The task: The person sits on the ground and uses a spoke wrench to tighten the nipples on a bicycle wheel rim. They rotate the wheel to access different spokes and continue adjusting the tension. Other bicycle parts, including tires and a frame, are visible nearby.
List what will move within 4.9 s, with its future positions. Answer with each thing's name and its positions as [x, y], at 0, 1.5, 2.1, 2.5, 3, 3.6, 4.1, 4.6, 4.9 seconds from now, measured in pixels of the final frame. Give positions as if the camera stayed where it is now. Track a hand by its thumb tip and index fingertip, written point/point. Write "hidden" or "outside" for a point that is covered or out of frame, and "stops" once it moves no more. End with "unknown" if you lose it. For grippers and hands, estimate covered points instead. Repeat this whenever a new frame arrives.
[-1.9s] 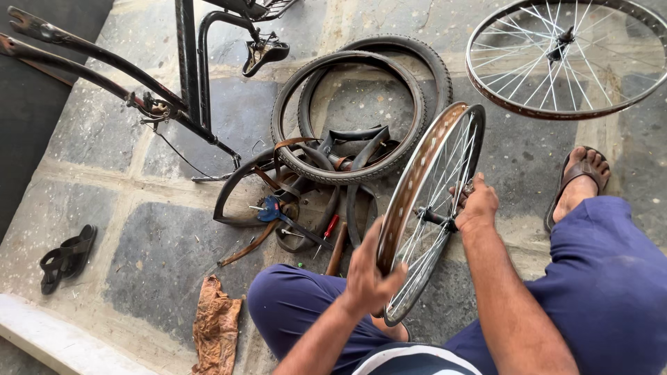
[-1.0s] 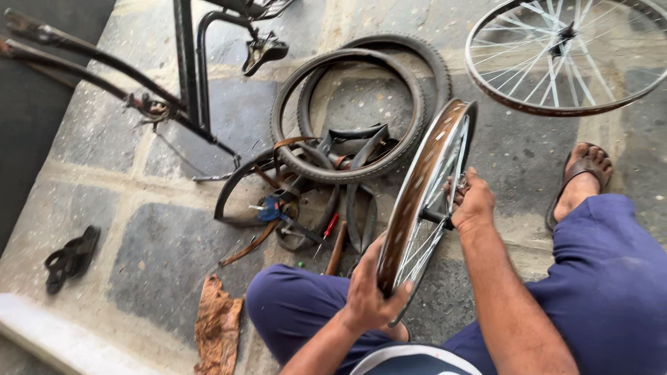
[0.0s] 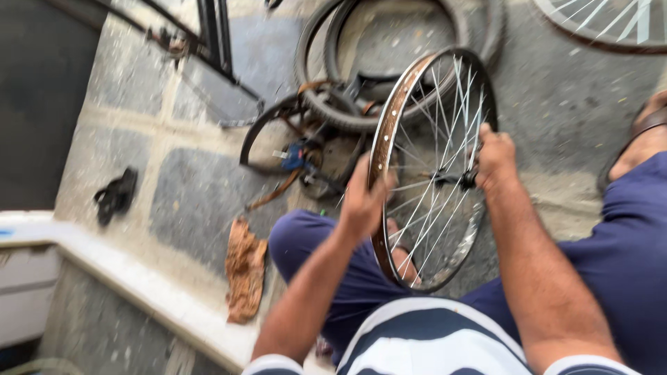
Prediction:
spoked bicycle wheel with rusty rim: [438, 174] [429, 179] [426, 180] stops
small round metal spoke wrench: hidden [376, 208] [379, 208] [367, 211] [367, 221] stops
left hand: [394, 174]/[388, 152] [362, 142]/[352, 133] stops
right hand: [486, 125]/[482, 135] [377, 222]/[376, 206] [370, 220]/[377, 205] [363, 224]/[365, 211] [364, 229]/[363, 213] [360, 229]/[357, 214] [364, 224]/[358, 212] [367, 230]/[363, 217] [363, 221]/[360, 213]

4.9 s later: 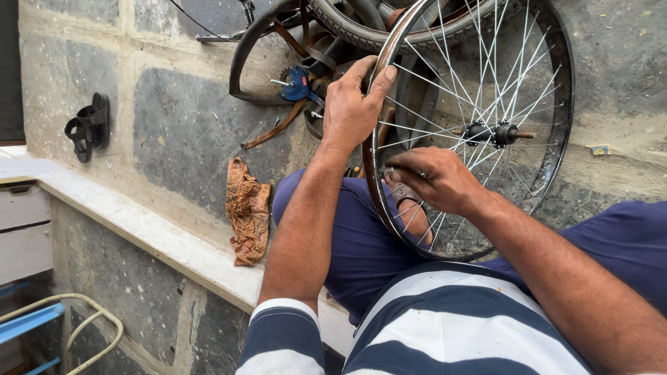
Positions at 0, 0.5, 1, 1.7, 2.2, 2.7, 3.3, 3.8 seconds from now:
small round metal spoke wrench: [393, 174] [390, 170] [404, 163] [391, 170] [393, 169] [393, 174] [391, 166] [402, 166]
right hand: [391, 175]/[387, 165] [394, 189]/[389, 173] [405, 181]/[402, 164] [392, 176]/[383, 163] [394, 185]/[389, 154] [388, 185]/[385, 169] [397, 181]/[394, 164] [406, 183]/[404, 168]

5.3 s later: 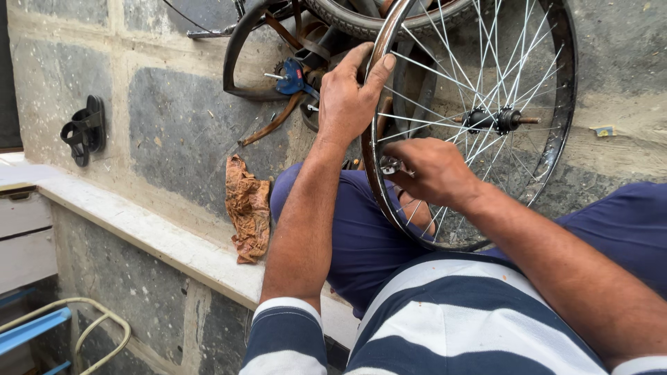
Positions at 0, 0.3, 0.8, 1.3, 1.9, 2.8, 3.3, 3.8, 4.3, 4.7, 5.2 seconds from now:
spoked bicycle wheel with rusty rim: [473, 115] [474, 113] [474, 112] [475, 110] [473, 111] [478, 113] [462, 106] stops
small round metal spoke wrench: [389, 165] [389, 164] [390, 166] [389, 163] [388, 163] [397, 171] [381, 172] stops
left hand: [391, 56]/[376, 47] [392, 56]/[373, 47] [393, 55]/[375, 43] [393, 55]/[374, 44] [391, 54]/[374, 43] [428, 20]/[405, 3] [377, 67]/[357, 58] [377, 70]/[357, 64] [380, 70]/[358, 62] stops
right hand: [389, 175]/[387, 151] [389, 179]/[392, 169] [393, 176]/[394, 155] [388, 180]/[386, 159] [392, 174]/[389, 145] [402, 178]/[396, 167] [381, 176]/[376, 164] [383, 185]/[380, 165] [388, 186]/[380, 161] [395, 183]/[383, 157] [385, 186]/[377, 170]

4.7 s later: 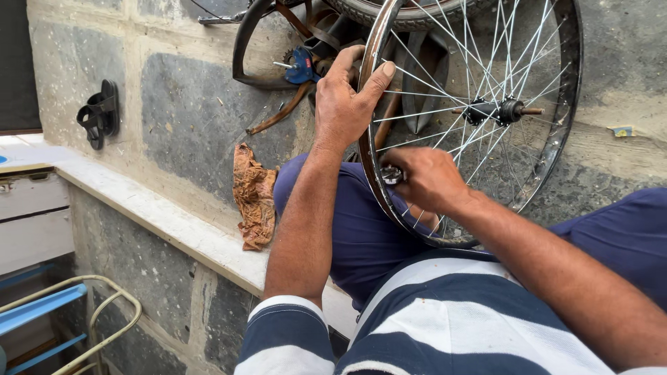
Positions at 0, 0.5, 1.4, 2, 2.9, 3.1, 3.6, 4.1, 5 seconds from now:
small round metal spoke wrench: [391, 174] [390, 171] [390, 175] [391, 171] [389, 184] [409, 170] [385, 169] [391, 171] [390, 172]
left hand: [393, 65]/[372, 54] [392, 65]/[373, 54] [393, 68]/[372, 56] [394, 67]/[373, 55] [407, 29]/[383, 12] [385, 70]/[365, 56] [389, 74]/[366, 59] stops
right hand: [403, 182]/[392, 156] [392, 186]/[385, 169] [396, 186]/[392, 168] [395, 186]/[394, 173] [397, 198]/[398, 184] [410, 186]/[409, 172] [390, 172]/[383, 167] [389, 185]/[389, 167] [393, 185]/[386, 152]

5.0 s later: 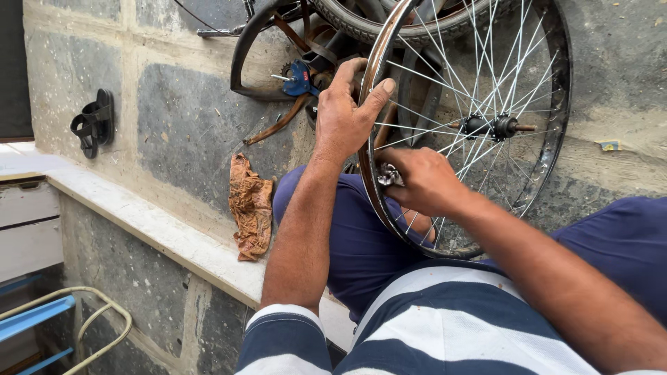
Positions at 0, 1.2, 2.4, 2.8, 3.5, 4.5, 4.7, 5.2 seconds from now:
left hand: [392, 82]/[370, 66] [394, 82]/[372, 67] [397, 78]/[375, 64] [432, 32]/[405, 12] [389, 74]/[367, 68] stops
right hand: [391, 188]/[384, 156] [382, 192]/[380, 175] [382, 189]/[372, 163] [395, 190]/[390, 177] [384, 180]/[380, 166] [384, 185]/[378, 169] [387, 185]/[386, 164] [381, 187]/[372, 154]

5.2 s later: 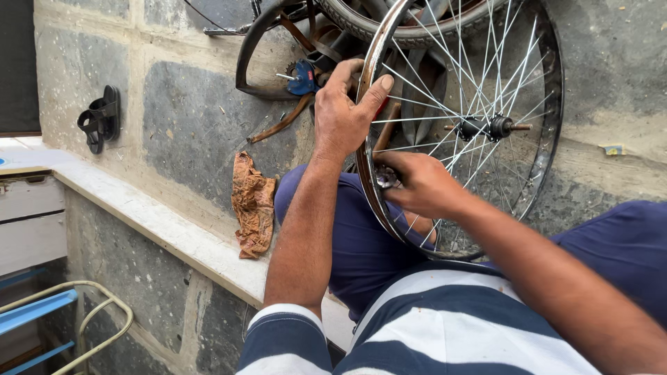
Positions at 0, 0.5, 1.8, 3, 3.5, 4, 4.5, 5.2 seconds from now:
spoked bicycle wheel with rusty rim: [465, 123] [461, 123] [464, 124] [481, 117] [472, 121] stops
small round metal spoke wrench: [387, 177] [384, 176] [389, 178] [396, 175] [398, 158] [393, 169] stops
left hand: [390, 77]/[368, 67] [389, 78]/[369, 71] [396, 78]/[374, 69] [431, 29]/[405, 0] [402, 86]/[379, 62] stops
right hand: [385, 190]/[376, 156] [384, 191]/[381, 175] [388, 190]/[381, 160] [392, 182]/[389, 172] [395, 175]/[394, 160] [396, 177]/[392, 153] [388, 186]/[382, 156] [393, 181]/[389, 145]

